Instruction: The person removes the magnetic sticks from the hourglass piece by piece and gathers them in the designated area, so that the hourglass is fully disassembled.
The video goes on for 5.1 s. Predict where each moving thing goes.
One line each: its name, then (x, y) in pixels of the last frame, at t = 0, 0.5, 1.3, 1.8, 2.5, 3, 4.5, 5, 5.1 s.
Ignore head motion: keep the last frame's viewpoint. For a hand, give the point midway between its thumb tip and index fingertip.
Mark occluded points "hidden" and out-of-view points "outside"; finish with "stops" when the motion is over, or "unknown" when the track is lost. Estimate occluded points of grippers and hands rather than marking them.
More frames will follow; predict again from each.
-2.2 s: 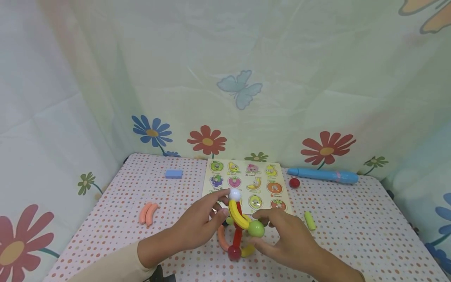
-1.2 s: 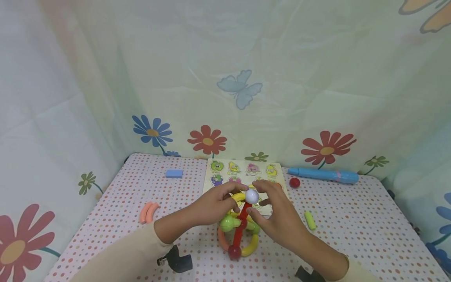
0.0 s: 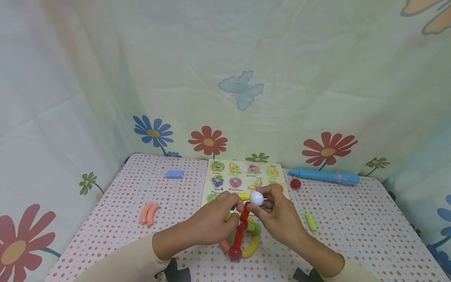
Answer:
white magnetic ball: (256, 198) (271, 188) (306, 177) (309, 180) (306, 183) hidden (308, 185) stops
yellow curved magnetic stick: (241, 197) (241, 197) (237, 202) (236, 200) (236, 200) (235, 199) (234, 199) (230, 203) (229, 203)
left hand: (249, 216) (249, 215) (253, 209) (252, 206) (252, 205) (251, 208) (248, 207) (240, 206) (239, 205)
right hand: (263, 201) (278, 189) (317, 178) (320, 180) (317, 185) (309, 176) (249, 218) (233, 223) (234, 223)

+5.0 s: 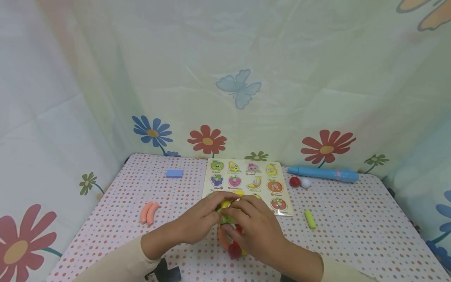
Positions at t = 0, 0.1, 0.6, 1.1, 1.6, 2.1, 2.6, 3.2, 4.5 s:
yellow curved magnetic stick: (228, 201) (227, 201) (229, 198) (230, 198) (229, 198) (226, 198) (201, 202) (187, 218) (173, 215)
green magnetic ball: (224, 218) (224, 219) (228, 222) (229, 223) (229, 222) (230, 221) stops
left hand: (239, 204) (237, 204) (239, 208) (238, 211) (239, 215) (238, 215) (213, 216) (198, 230) (189, 218)
right hand: (231, 221) (232, 221) (238, 222) (240, 223) (240, 224) (241, 223) stops

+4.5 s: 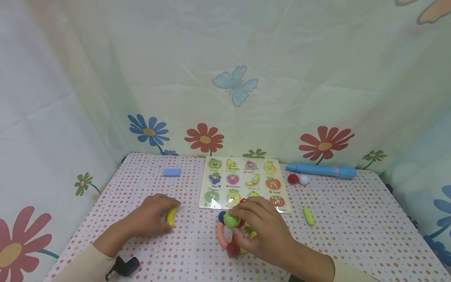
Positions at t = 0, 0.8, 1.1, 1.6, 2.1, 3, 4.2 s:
yellow curved magnetic stick: (171, 215) (155, 212) (153, 213) stops
green magnetic ball: (231, 219) (231, 219) (232, 219) (231, 219) (231, 220) (231, 224) (293, 181)
left hand: (187, 217) (172, 214) (169, 214) (182, 209) (235, 221) (246, 223) (247, 225)
right hand: (243, 221) (243, 221) (242, 221) (242, 221) (242, 221) (242, 226) (305, 183)

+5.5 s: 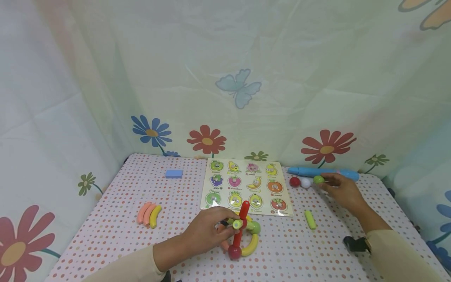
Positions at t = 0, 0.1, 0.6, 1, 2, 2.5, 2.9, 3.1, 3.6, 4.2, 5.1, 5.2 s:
red straight magnetic stick: (245, 210) (245, 210) (245, 210) (245, 210) (244, 211) (244, 211) (245, 210) (249, 210) (268, 209) (292, 211) (319, 217) (318, 218)
right hand: (330, 180) (329, 180) (327, 184) (331, 178) (257, 212) (254, 213) (254, 211) (257, 212) (276, 210) (300, 212) (326, 219) (325, 220)

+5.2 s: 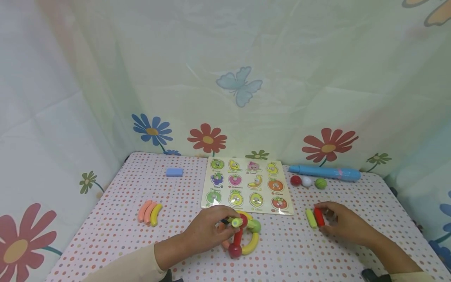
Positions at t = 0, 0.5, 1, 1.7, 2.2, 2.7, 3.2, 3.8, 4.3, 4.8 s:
light green straight magnetic stick: (237, 222) (237, 222) (237, 222) (240, 226) (244, 230) (245, 234) (261, 230) (304, 214) (325, 211) (324, 216)
right hand: (326, 218) (321, 217) (271, 218) (245, 229) (250, 229) (250, 236) (269, 232) (312, 215) (333, 213) (332, 217)

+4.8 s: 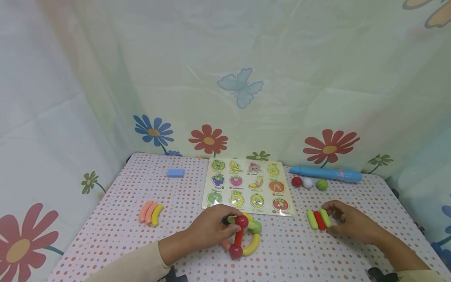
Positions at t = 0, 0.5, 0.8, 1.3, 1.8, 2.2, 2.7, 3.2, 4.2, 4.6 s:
left hand: (252, 223) (246, 220) (239, 227) (239, 240) (239, 244) (240, 244) (240, 244) (240, 243) (253, 241) (254, 242)
right hand: (333, 219) (331, 219) (320, 207) (267, 216) (248, 224) (249, 225) (249, 224) (249, 222) (249, 223) (251, 219)

